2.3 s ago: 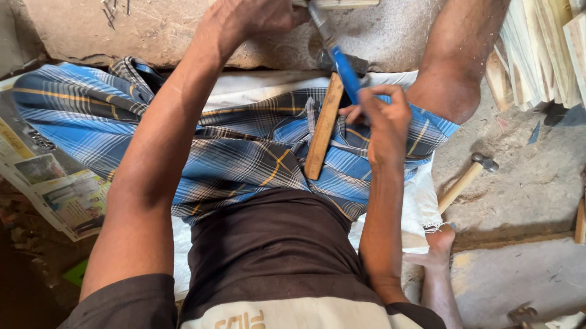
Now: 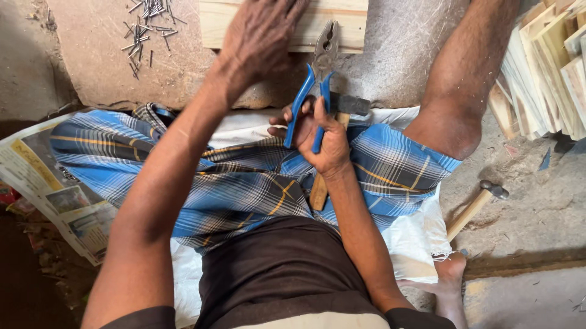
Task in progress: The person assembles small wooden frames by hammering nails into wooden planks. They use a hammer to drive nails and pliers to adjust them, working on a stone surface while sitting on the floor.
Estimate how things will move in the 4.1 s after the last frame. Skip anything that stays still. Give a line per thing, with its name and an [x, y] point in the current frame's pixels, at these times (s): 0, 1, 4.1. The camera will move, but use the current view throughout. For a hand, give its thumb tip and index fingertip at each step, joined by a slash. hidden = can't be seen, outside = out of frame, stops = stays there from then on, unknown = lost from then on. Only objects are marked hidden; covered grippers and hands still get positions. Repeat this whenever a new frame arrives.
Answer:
blue-handled pliers: [318, 80] [470, 155] [457, 176]
square-headed hammer with wooden handle: [335, 144] [335, 144] [460, 112]
small wooden box: [284, 20] [285, 24] [299, 28]
left hand: [299, 63]/outside [298, 61]/outside [293, 36]/[306, 4]
right hand: [324, 102]/[303, 111] [437, 162]/[450, 163] [383, 129]/[403, 93]

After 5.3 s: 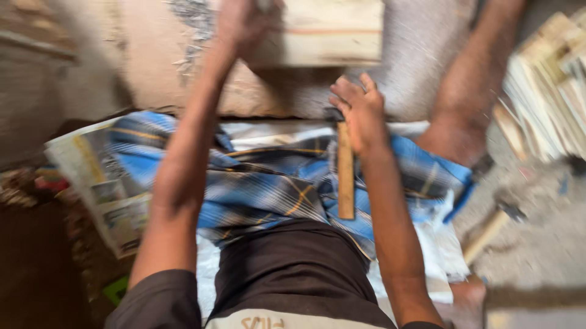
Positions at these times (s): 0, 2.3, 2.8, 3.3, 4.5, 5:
square-headed hammer with wooden handle: [345, 160] [389, 102] [394, 91] [362, 89] [376, 81] [370, 92]
small wooden box: [316, 29] hidden hidden hidden [302, 43] [303, 24]
right hand: [347, 82]/[359, 69] [366, 129]/[397, 99] [380, 125]/[407, 91] [352, 119]/[367, 86] [359, 109]/[370, 91] [359, 128]/[378, 95]

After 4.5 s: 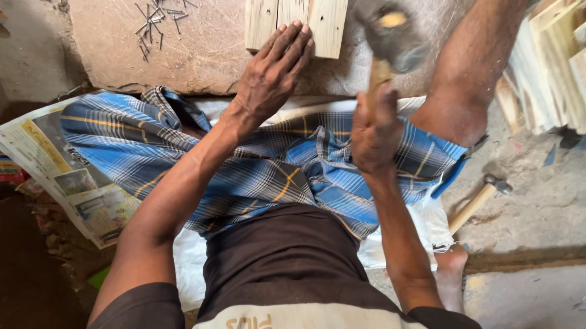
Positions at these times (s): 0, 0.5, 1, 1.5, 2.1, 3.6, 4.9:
square-headed hammer with wooden handle: [385, 71] [374, 81] [381, 123] [381, 123] [381, 123] [406, 96] outside
small wooden box: [297, 20] outside [299, 2] [300, 7] outside hidden outside
right hand: [360, 99]/[378, 82] [358, 118]/[380, 84] [312, 98]/[318, 79] [354, 43]/[364, 21] [367, 75]/[370, 68] [373, 127]/[392, 96] [395, 54]/[431, 12]

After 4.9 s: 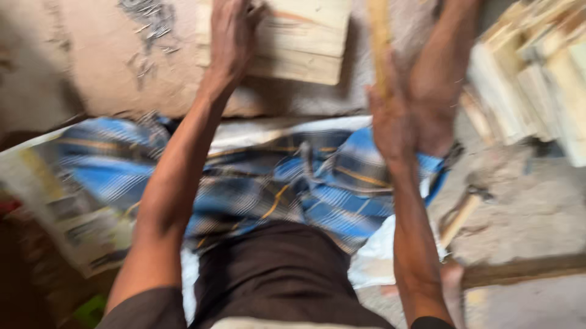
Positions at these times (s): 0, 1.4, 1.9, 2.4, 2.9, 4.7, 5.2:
square-headed hammer with wooden handle: [380, 37] [368, 113] [368, 63] [360, 51] [444, 127] [387, 83] [373, 80]
small wooden box: [279, 35] hidden [262, 47] [261, 45] [261, 45] [266, 49] [270, 42]
right hand: [369, 80]/[395, 43] [345, 138]/[374, 104] [358, 107]/[377, 70] [368, 104]/[377, 72] [388, 100]/[416, 62] [372, 120]/[396, 86] [376, 115]/[396, 82]

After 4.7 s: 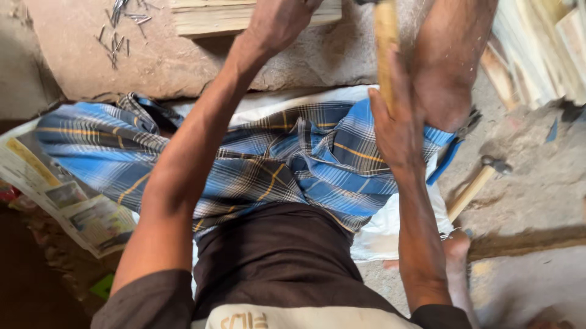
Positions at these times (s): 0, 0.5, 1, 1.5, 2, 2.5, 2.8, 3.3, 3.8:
square-headed hammer with wooden handle: [387, 46] [372, 42] [355, 121] [342, 175] [350, 129] [419, 85] [331, 142] [342, 171] [342, 171]
small wooden box: [255, 11] [258, 2] outside outside outside outside outside [305, 12] outside
right hand: [371, 91]/[400, 49] [376, 85]/[400, 44] [359, 97]/[384, 68] [327, 192]/[352, 157] [329, 157]/[361, 117] [367, 105]/[408, 84] [317, 166]/[343, 122] [337, 125]/[338, 107] outside

